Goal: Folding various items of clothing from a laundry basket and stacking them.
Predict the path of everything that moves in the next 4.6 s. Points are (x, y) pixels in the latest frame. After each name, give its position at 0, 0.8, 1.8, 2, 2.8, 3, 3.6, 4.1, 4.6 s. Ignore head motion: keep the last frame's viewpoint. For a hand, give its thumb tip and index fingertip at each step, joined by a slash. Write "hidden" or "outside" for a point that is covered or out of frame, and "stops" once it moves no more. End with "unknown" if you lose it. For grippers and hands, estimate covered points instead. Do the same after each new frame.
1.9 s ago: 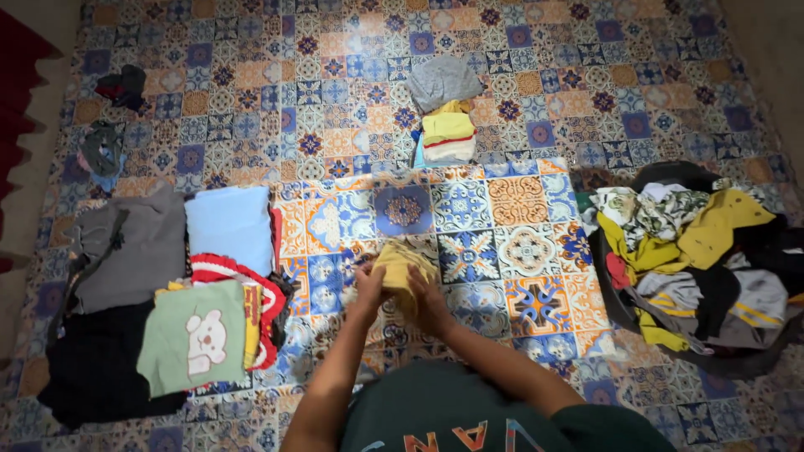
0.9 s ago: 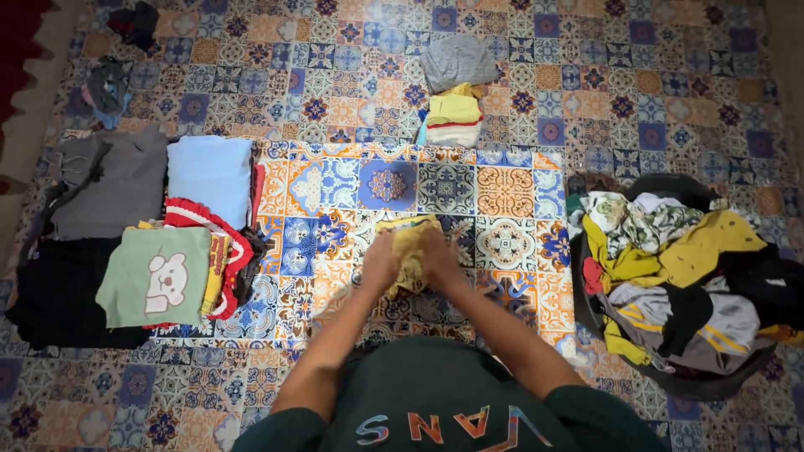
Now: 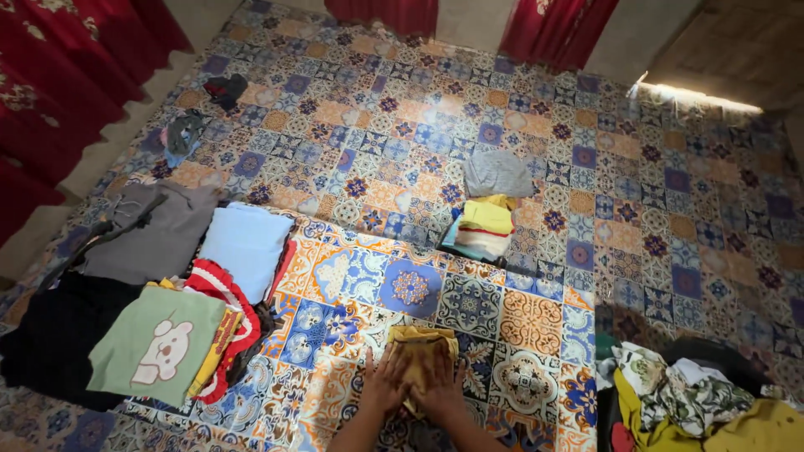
yellow printed T-shirt: (421, 362) (419, 353) (320, 311) (268, 296) (199, 307) (190, 307) (196, 304) (187, 316) (203, 303)
left hand: (413, 380)/(410, 350) (402, 378)/(370, 358) (287, 340)/(282, 335) (231, 333)/(223, 328) (179, 341)/(138, 347) (181, 339)/(145, 344) (189, 326)/(162, 315) (212, 319)/(188, 294) (374, 352)/(372, 319)
right hand: (407, 385)/(423, 348) (425, 377)/(461, 366) (319, 335)/(313, 326) (264, 317)/(259, 301) (207, 295)/(196, 266) (198, 292)/(186, 266) (194, 335)/(177, 317) (248, 359)/(236, 323) (400, 375)/(408, 341)

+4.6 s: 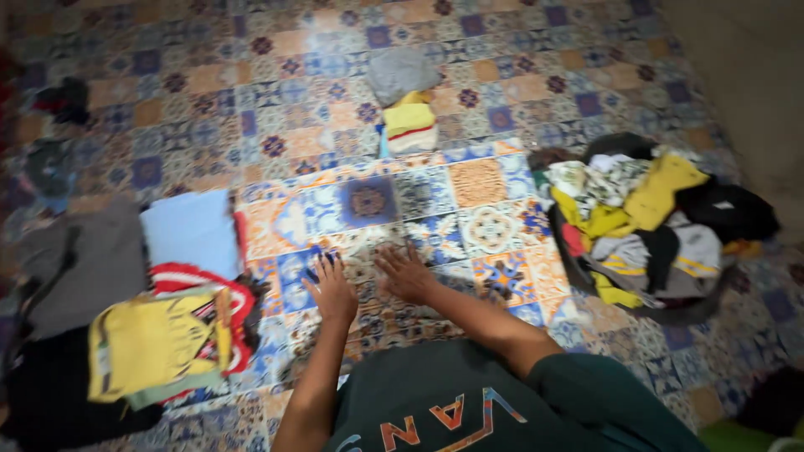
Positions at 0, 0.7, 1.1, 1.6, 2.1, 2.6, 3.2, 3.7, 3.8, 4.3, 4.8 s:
light grey track pants with yellow stripes: (672, 259) (672, 259) (672, 259) (672, 259) (677, 243) (675, 232) (671, 208) (548, 198) (522, 198) (407, 222) (361, 238)
left hand: (350, 283)/(333, 258) (453, 274)/(446, 247) (526, 260)/(525, 236) (547, 268)/(550, 246) (545, 272)/(544, 253) (639, 266)/(644, 230) (663, 228)/(679, 193) (522, 191)/(523, 180) (483, 186)/(486, 181) (377, 222)/(364, 218) (333, 252)/(321, 244)
right hand: (380, 287)/(373, 258) (549, 243)/(559, 220) (623, 234)/(644, 214) (622, 237)/(634, 212) (636, 244)/(635, 236) (749, 219)/(765, 220) (781, 208)/(786, 202) (600, 223)/(608, 205) (550, 236)/(556, 217) (395, 287)/(387, 259) (338, 304)/(312, 270)

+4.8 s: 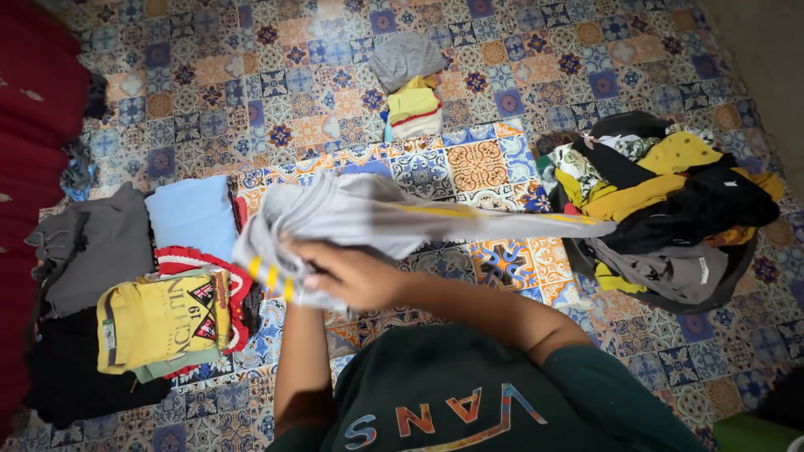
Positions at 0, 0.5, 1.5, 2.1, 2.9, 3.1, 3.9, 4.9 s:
light grey track pants with yellow stripes: (352, 226) (381, 237) (361, 238) (346, 248) (365, 268) (364, 266) (370, 285) (358, 277)
left hand: (326, 240)/(315, 232) (334, 262)/(325, 249) (338, 255)/(325, 235) (323, 268)/(309, 253) (340, 269)/(320, 254) (360, 261)/(368, 239) (343, 281)/(354, 238) (282, 246)/(269, 211)
right hand: (312, 283)/(287, 248) (491, 241)/(492, 211) (432, 200)/(428, 193) (391, 229)/(393, 222) (381, 264)/(369, 239) (377, 217)/(370, 191) (403, 257)/(387, 245) (449, 255)/(441, 200)

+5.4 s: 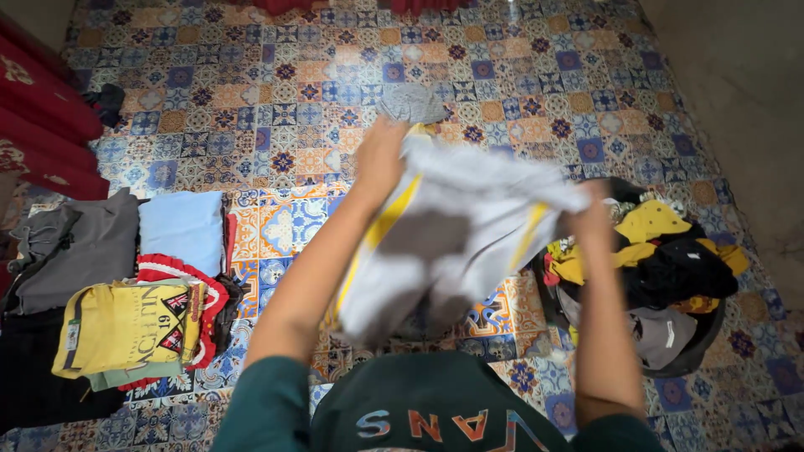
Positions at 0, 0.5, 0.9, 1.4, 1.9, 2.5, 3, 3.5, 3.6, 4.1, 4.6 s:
light grey track pants with yellow stripes: (446, 239) (642, 146) (472, 219) (428, 243) (417, 235) (409, 239) (404, 244) (411, 252) stops
left hand: (399, 155)/(406, 125) (528, 15)/(515, 23) (373, 154)/(389, 143) (325, 212)/(341, 207) (378, 264)/(367, 238) (367, 311)/(345, 286) (365, 310)/(335, 292) (360, 314)/(327, 291) stops
right hand: (569, 201)/(578, 191) outside (427, 297)/(424, 275) (361, 338)/(353, 306) (383, 300)/(377, 292) (532, 244)/(550, 242) (563, 225)/(560, 217) (611, 244)/(582, 231) (595, 238)/(576, 240) (533, 261)/(559, 237) (577, 275)/(604, 278)

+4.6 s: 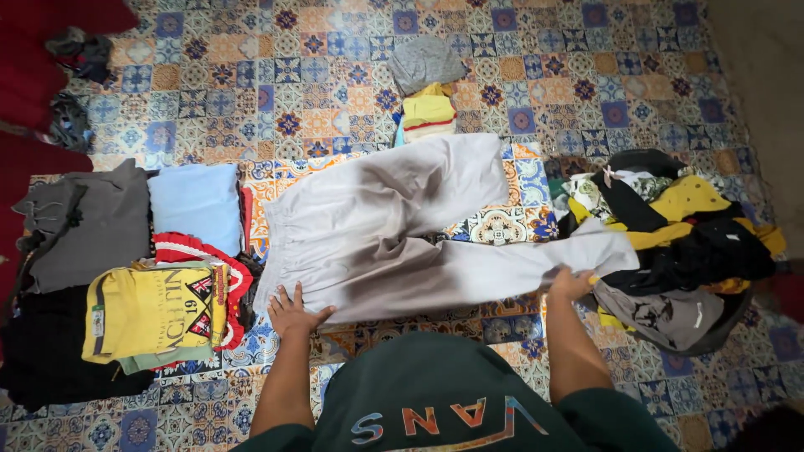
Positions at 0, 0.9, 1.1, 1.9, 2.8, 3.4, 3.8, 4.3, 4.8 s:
left hand: (336, 309)/(297, 280) (394, 305)/(372, 253) (397, 300)/(374, 246) (385, 312)/(371, 254) (361, 255)/(337, 216) (400, 221)/(388, 192) (379, 249)/(372, 213) (348, 288)/(351, 282) (330, 316)/(336, 295)
right hand: (567, 264)/(595, 267) (462, 215)/(475, 219) (488, 182)/(480, 192) (523, 173)/(566, 160) (513, 214)/(535, 185) (443, 207)/(455, 179) (449, 234)/(455, 193) (503, 288)/(483, 261) (535, 272)/(528, 264)

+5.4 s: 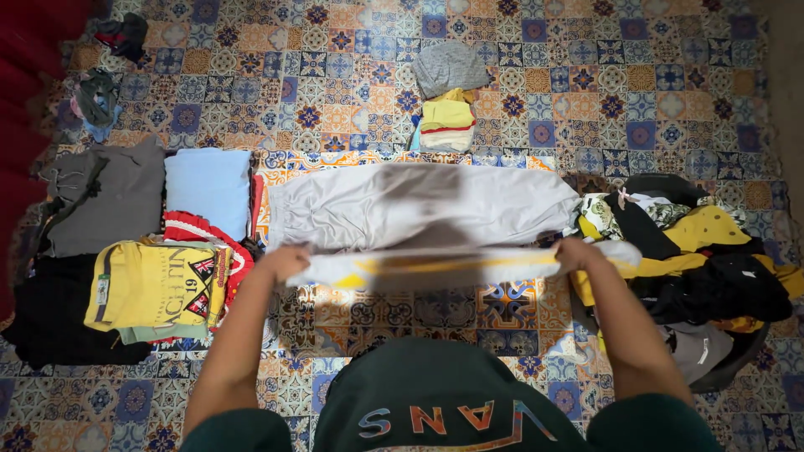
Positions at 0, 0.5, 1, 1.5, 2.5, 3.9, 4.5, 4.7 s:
light grey track pants with yellow stripes: (421, 232) (419, 211) (410, 207) (415, 217) (404, 246) (359, 249) stops
left hand: (309, 264)/(313, 263) (306, 176)/(300, 170) (305, 178)/(293, 164) (377, 250)/(360, 216) (386, 276)/(383, 240) (421, 258)/(401, 235) (417, 256)/(404, 247) (416, 251)/(401, 250)
right hand: (556, 271)/(552, 257) (546, 180)/(541, 172) (516, 182)/(533, 168) (463, 232)/(482, 212) (534, 252)/(547, 276) (426, 261)/(453, 225) stops

